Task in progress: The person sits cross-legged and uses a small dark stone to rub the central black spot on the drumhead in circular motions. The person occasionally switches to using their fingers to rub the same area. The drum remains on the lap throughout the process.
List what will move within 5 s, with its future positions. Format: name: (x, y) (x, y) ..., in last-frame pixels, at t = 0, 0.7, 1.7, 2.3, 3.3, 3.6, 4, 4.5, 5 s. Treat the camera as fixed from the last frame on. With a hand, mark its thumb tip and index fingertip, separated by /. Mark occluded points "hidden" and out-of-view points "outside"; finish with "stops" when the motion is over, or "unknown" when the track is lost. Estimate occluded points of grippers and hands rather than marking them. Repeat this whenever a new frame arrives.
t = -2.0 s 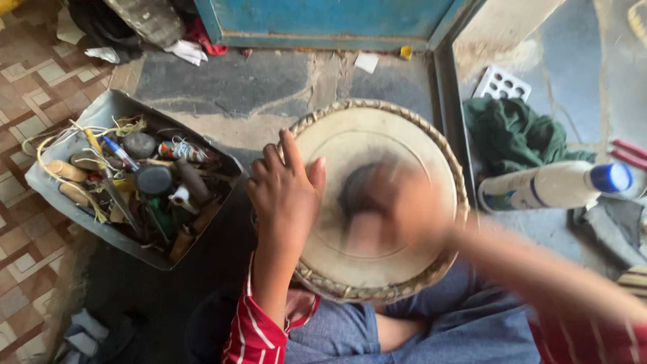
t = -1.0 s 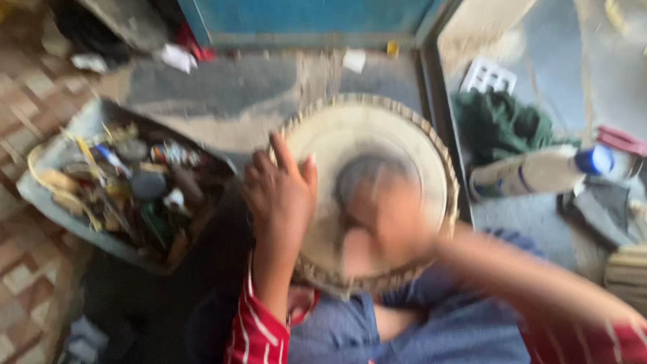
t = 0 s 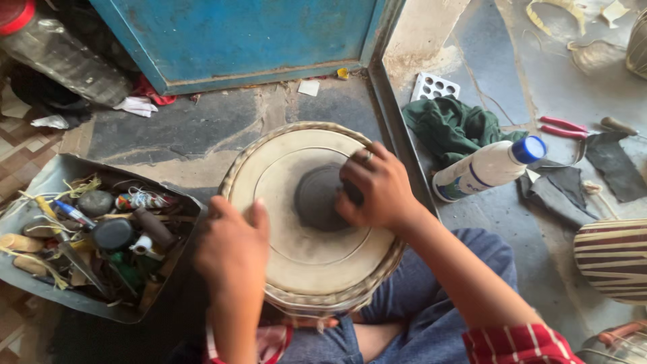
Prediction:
small dark polishing stone: (353, 189) (341, 165) (335, 224) (338, 220) (345, 167) (357, 134) (338, 217) (354, 133) (332, 260)
tabla drum with black spot: (313, 214) (310, 221) (331, 215) (333, 215) (338, 209) stops
left hand: (255, 204)/(214, 209) (254, 191)/(226, 162) (274, 187)/(241, 161) (275, 185)/(241, 161) (279, 184)/(242, 161) (279, 184)/(242, 160) (280, 181)/(242, 158) (282, 182)/(246, 158) (278, 180)/(238, 155)
right hand: (335, 209)/(339, 192) (318, 181)/(331, 166) (334, 225)/(326, 204) (329, 206)/(334, 165) (320, 195)/(329, 155) (324, 169)/(340, 135) (319, 243)/(320, 197) (326, 166)/(343, 133) (317, 274)/(311, 224)

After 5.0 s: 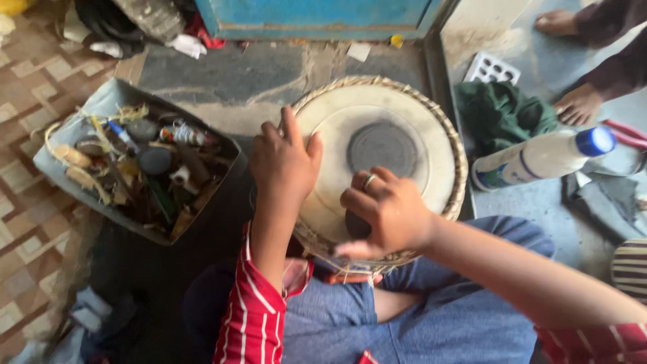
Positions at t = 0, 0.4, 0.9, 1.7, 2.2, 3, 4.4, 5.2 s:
small dark polishing stone: (360, 221) (383, 167) (379, 138) (355, 186) (492, 200) (468, 198) (345, 120) (368, 151)
tabla drum with black spot: (370, 174) (376, 169) (371, 167) (351, 159) (359, 165) (356, 161) (348, 166) (345, 162)
left hand: (316, 137)/(282, 105) (322, 141)/(287, 109) (317, 137)/(281, 102) (304, 125)/(272, 94) (396, 232)/(357, 177) (406, 162)/(383, 113) (380, 102)/(375, 95) (388, 116)/(387, 111)
right hand: (342, 232)/(344, 184) (357, 175)/(371, 138) (350, 182)/(363, 140) (335, 211)/(350, 178) (521, 182)/(488, 175) (505, 175)/(471, 173) (449, 157)/(448, 149) (448, 153)/(446, 146)

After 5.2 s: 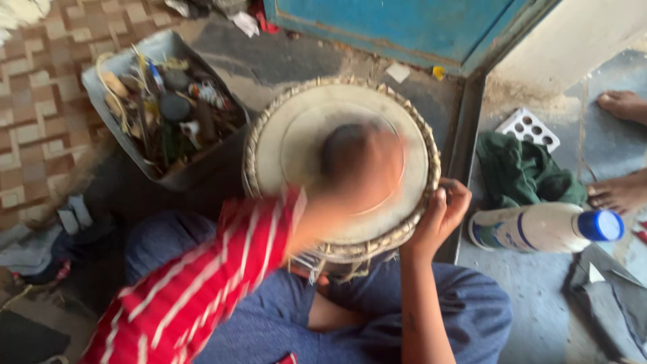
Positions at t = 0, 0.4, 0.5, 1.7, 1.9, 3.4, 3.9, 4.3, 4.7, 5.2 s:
small dark polishing stone: (362, 162) (370, 173) (356, 138) (331, 97) (361, 158) (417, 126) (370, 170) (336, 215) (334, 216) (400, 138)
tabla drum with black spot: (342, 168) (342, 169) (344, 168) (343, 169) (346, 168) (354, 175) (364, 184) stops
left hand: (391, 134)/(392, 129) (410, 158)/(423, 121) (382, 129)/(392, 83) (367, 111)/(368, 76) (374, 143)/(374, 118) (346, 256)/(343, 220) (351, 265)/(346, 235) (351, 267)/(342, 244) (346, 273)/(343, 248) (349, 267)/(345, 240)
right hand: (444, 191)/(445, 185) (418, 195)/(447, 169) (420, 197)/(445, 167) (417, 209)/(439, 194) (431, 205)/(448, 194) (391, 135)/(413, 132) (351, 169)/(373, 148) (344, 161)/(353, 148) (344, 177)/(344, 157) (378, 144)/(392, 136)

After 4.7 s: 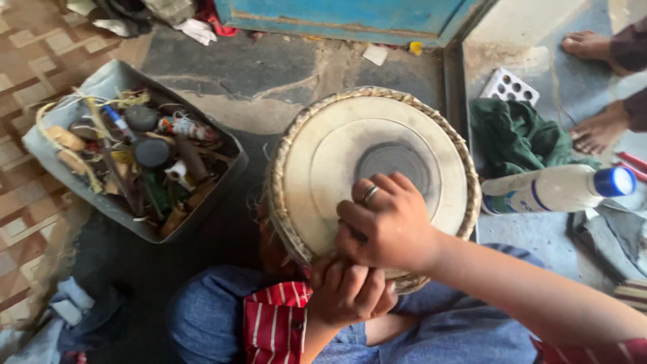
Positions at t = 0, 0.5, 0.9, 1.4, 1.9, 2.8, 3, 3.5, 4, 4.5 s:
small dark polishing stone: (361, 227) (403, 130) (403, 119) (395, 129) (369, 216) (399, 142) (376, 198) (362, 219) (369, 164) (352, 180)
tabla drum with black spot: (374, 188) (372, 185) (373, 182) (378, 180) (382, 181) (378, 179) (377, 180) (373, 181) (374, 172) (369, 177)
left hand: (389, 282)/(379, 258) (390, 275)/(380, 251) (390, 270)/(380, 248) (391, 266)/(379, 243) (392, 263)/(380, 248) (389, 264)/(379, 244) (387, 264)/(378, 243) (385, 259)/(370, 255) (363, 160)/(345, 136) (380, 180)/(376, 170)
right hand: (360, 184)/(356, 165) (381, 140)/(394, 129) (392, 112)/(403, 104) (381, 132)/(397, 125) (364, 196)/(360, 185) (391, 131)/(394, 87) (363, 174)/(384, 130) (340, 209)/(358, 154) (381, 186)/(389, 145) (440, 215)/(469, 198)

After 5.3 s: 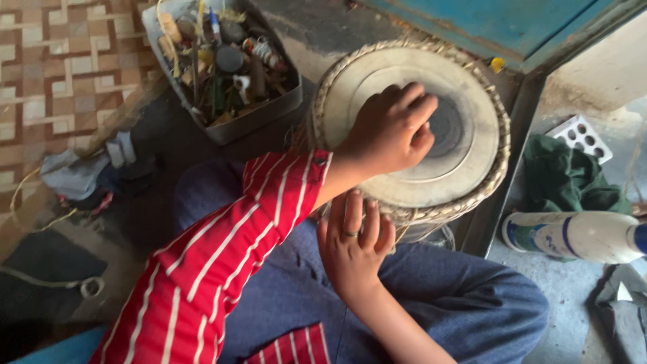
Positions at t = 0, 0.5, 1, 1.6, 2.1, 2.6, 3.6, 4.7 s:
small dark polishing stone: (399, 123) (404, 121) (402, 93) (414, 114) (386, 46) (439, 177) (426, 64) (417, 48)
tabla drum with black spot: (409, 133) (412, 131) (404, 141) (395, 141) (398, 140) (394, 144) (378, 133) (386, 137)
left hand: (420, 128)/(422, 116) (424, 125)/(424, 114) (437, 89)/(443, 57) (444, 104)/(450, 79) (429, 43)/(424, 18) (465, 154)/(466, 131) (487, 54)/outside (469, 43)/outside
right hand: (326, 217)/(342, 195) (358, 234)/(365, 225) (470, 196)/(505, 166) (459, 203)/(493, 175) (460, 202)/(492, 175) (465, 201)/(491, 177) (443, 214)/(479, 209) (448, 197)/(488, 162)

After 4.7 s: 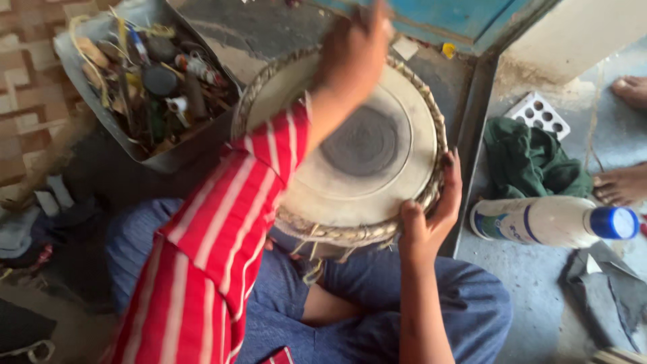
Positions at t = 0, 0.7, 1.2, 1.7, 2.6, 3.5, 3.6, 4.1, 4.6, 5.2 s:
small dark polishing stone: (354, 51) (358, 59) (361, 115) (375, 175) (299, 55) (370, 173) (355, 126) (375, 158) (353, 201) (400, 108)
tabla drum with black spot: (340, 145) (338, 143) (340, 143) (337, 148) (338, 140) (338, 143) (344, 141) (345, 149) (348, 164) (354, 169)
left hand: (406, 40)/outside (417, 52)/(428, 12) (387, 49)/outside (378, 71)/(378, 34) (345, 49)/(345, 23) (394, 132)/(408, 96) (382, 110)/(402, 64) (398, 160)/(390, 114) (339, 102)/(324, 61) (324, 116)/(300, 74)
right hand: (408, 199)/(446, 158) (408, 200)/(448, 161) (406, 201)/(446, 160) (411, 198)/(445, 161) (406, 192)/(439, 156) (423, 210)/(448, 164) (421, 204)/(444, 159) (413, 191)/(434, 164) (347, 193)/(358, 170) (359, 128)/(385, 113)

